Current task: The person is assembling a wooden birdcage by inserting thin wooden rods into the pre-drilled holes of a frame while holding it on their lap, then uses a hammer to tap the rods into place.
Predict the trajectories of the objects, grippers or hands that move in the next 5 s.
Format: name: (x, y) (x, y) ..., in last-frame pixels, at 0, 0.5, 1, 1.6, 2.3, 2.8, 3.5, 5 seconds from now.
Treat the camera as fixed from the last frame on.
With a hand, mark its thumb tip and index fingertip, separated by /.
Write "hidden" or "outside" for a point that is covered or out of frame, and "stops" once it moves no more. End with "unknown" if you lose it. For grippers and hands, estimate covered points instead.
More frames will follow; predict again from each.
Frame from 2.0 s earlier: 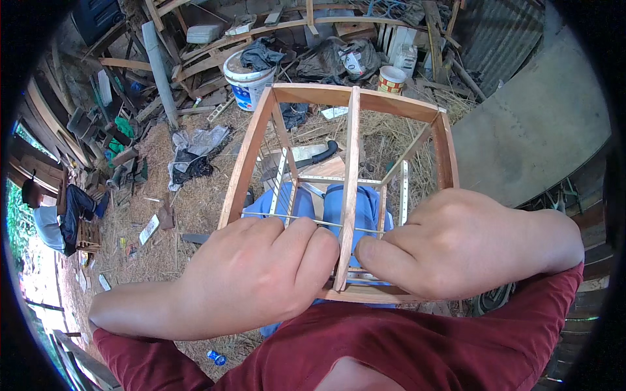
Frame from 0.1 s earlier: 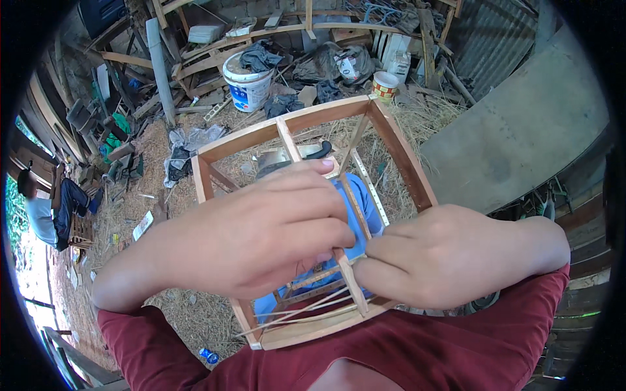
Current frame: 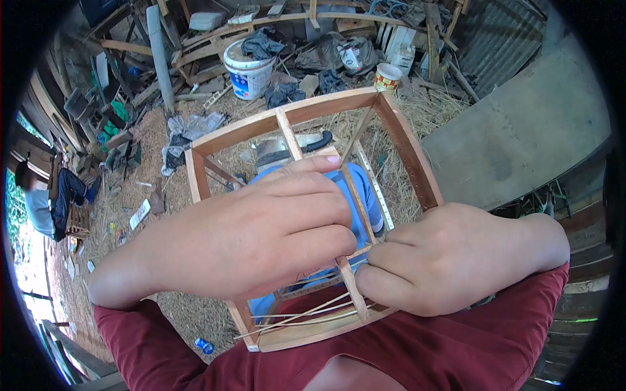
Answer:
wooden birdcage frame: (311, 210) (306, 221) (280, 222) (284, 234) (290, 235) (289, 222) (290, 218) (291, 228)
left hand: (320, 266)/(346, 249) (307, 283)/(334, 263) (283, 283)/(311, 266) (290, 296)/(316, 281) (301, 303)/(318, 283) (302, 292)/(320, 271) (308, 290)/(326, 265) (291, 330)/(278, 321)
right hand: (385, 289)/(388, 275) (378, 299)/(387, 288) (359, 302)/(359, 283) (356, 303)/(355, 289) (367, 306)/(368, 291) (373, 297)/(372, 280) (383, 286)/(376, 274) (371, 297)/(368, 284)

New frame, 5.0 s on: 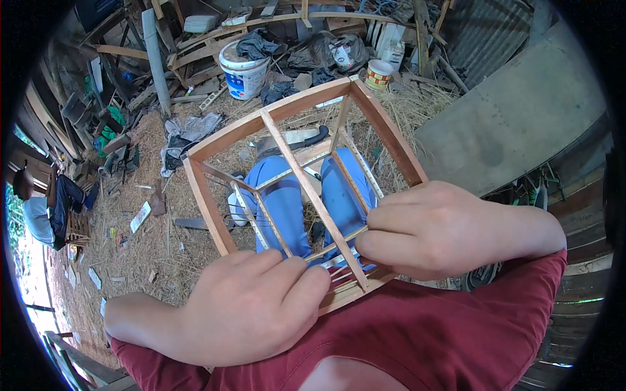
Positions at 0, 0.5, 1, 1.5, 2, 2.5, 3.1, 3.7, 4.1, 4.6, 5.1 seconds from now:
wooden birdcage frame: (308, 200) (322, 196) (297, 200) (302, 198) (304, 203) (303, 196) (307, 187) (320, 202) (305, 147) (307, 98) (304, 145)
left hand: (313, 300)/(301, 290) (317, 284)/(297, 276) (292, 305)/(270, 304) (284, 304)/(273, 304) (285, 306)/(270, 316) (284, 299)/(263, 310) (309, 291)/(293, 247) (307, 215)/(306, 186) (295, 110)/(273, 101) (280, 48)/(269, 59) (266, 114)/(275, 109)
right hand: (384, 260)/(381, 247) (362, 200)/(346, 187) (361, 288)/(343, 280) (362, 277)/(360, 280) (364, 279)/(369, 289) (362, 277)/(365, 280) (386, 256)/(371, 229) (371, 263)/(397, 228) (395, 142)/(417, 133) (431, 79)/(385, 71) (415, 73)/(381, 83)

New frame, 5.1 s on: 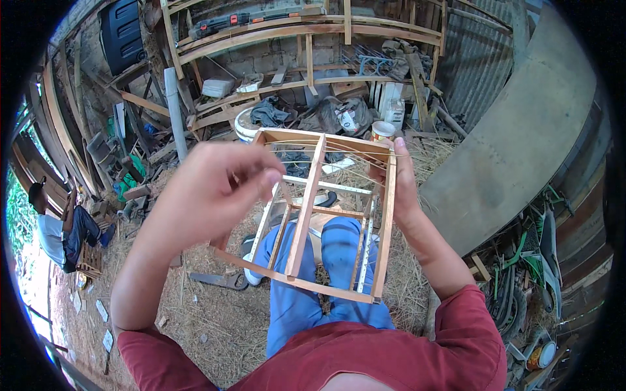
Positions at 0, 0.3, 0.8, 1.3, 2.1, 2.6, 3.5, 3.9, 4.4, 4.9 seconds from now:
wooden birdcage frame: (308, 210) (314, 212) (339, 232) (326, 247) (344, 255) (330, 275) (327, 274) (327, 278) (329, 275) (331, 272)
thin wooden rod: hidden hidden (372, 153) (358, 171) (361, 186) (340, 208) (339, 217) (342, 219) (346, 228) (350, 224)
left hand: (272, 186)/(280, 181) (253, 126)/(271, 116) (255, 156)/(275, 120) (269, 180)/(282, 150) (277, 194)/(285, 163) (313, 252)/(294, 191) (317, 296)/(304, 212) (322, 295)/(303, 214) stops
right hand: (400, 136)/(371, 150) (404, 137)/(378, 148) (436, 133)/(407, 153) (416, 149)/(391, 171) (390, 204)/(393, 191) (372, 220)/(372, 204) (374, 229)/(374, 219) (383, 231)/(386, 221) (392, 218)/(393, 214) (390, 216)/(388, 211)

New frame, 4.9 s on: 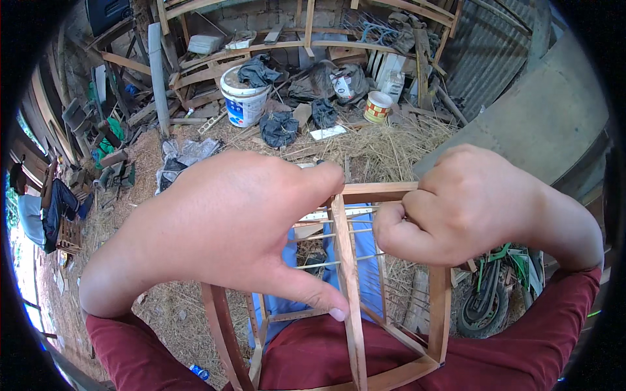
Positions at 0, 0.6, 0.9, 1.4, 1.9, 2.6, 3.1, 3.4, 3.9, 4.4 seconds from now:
wooden birdcage frame: (335, 285) (334, 291) (337, 288) (323, 281) (337, 288) (333, 291) (327, 289) (325, 289) (321, 291) (337, 295)
thin wooden rod: (360, 221) (359, 215) (360, 214) (356, 213) (351, 217) (345, 218) (344, 212) (351, 209) (342, 205) (346, 176)
left hand: (323, 313)/(299, 207) (319, 308)/(297, 200) (318, 308)/(301, 198) (285, 204)/(281, 189) (303, 219)/(305, 188) (293, 238)/(293, 226) (282, 231)/(294, 211) (282, 236)/(293, 207) (274, 233)/(291, 205) (285, 217)/(301, 171)
right hand: (411, 216)/(412, 212) (410, 221)/(411, 208) (412, 222)/(417, 209) (395, 222)/(406, 206) (378, 227)/(399, 217) (380, 224)/(397, 214) (381, 206)/(367, 200) (378, 200)/(360, 195) (385, 205)/(378, 194) (382, 173)/(382, 156)

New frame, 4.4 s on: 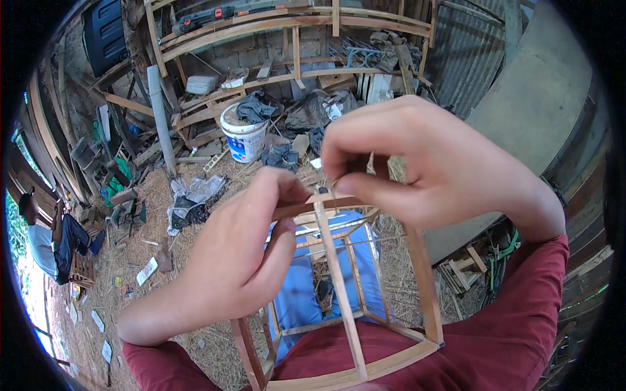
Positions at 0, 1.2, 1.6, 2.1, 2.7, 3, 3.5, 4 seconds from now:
thin wooden rod: (328, 191) (325, 196) (353, 210) (348, 235) (309, 241) (312, 220) (313, 222) (338, 216)
left hand: (287, 228)/(295, 192) (242, 195)/(254, 178) (263, 213)/(269, 200) (283, 221)/(285, 213) (299, 196)/(272, 223) (298, 203)/(272, 225) (299, 206)/(274, 226) (308, 209)/(285, 225)
right hand: (355, 185)/(353, 172) (398, 205)/(396, 192) (442, 190)/(442, 183) (385, 225)/(382, 214) (350, 245)/(346, 233) (350, 240)/(347, 234) (357, 238)/(355, 232) (371, 238)/(365, 229)

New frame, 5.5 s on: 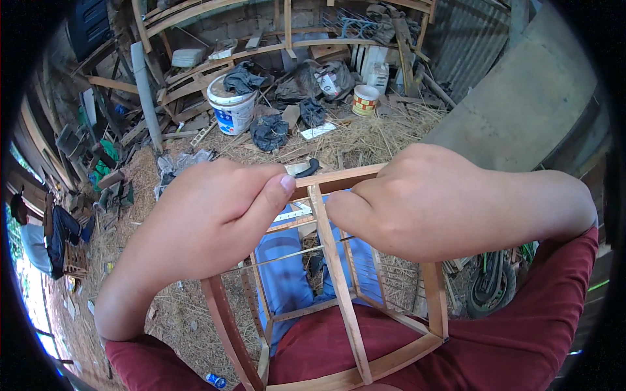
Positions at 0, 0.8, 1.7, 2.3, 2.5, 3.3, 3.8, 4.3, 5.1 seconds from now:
wooden birdcage frame: (326, 276) (325, 277) (332, 280) (307, 246) (309, 248) (299, 233) (298, 230) (297, 221) (296, 236)
thin wooden rod: (311, 199) (311, 217) hidden hidden hidden hidden hidden hidden hidden
left hand: (289, 180)/(258, 210) (290, 194)/(267, 203) (318, 274)/(282, 195) (292, 175)/(282, 174) (297, 193)/(287, 192) (290, 206)/(288, 195) (313, 236)/(290, 211) (302, 234)/(280, 202) (301, 231)/(281, 213)
right hand: (366, 224)/(362, 206) (346, 227)/(371, 211) (372, 220)/(362, 205) (334, 204)/(324, 198) (323, 214)/(322, 209) (304, 206)/(312, 206) (322, 226)/(316, 215) (317, 219)/(313, 215) (305, 218)/(308, 215)

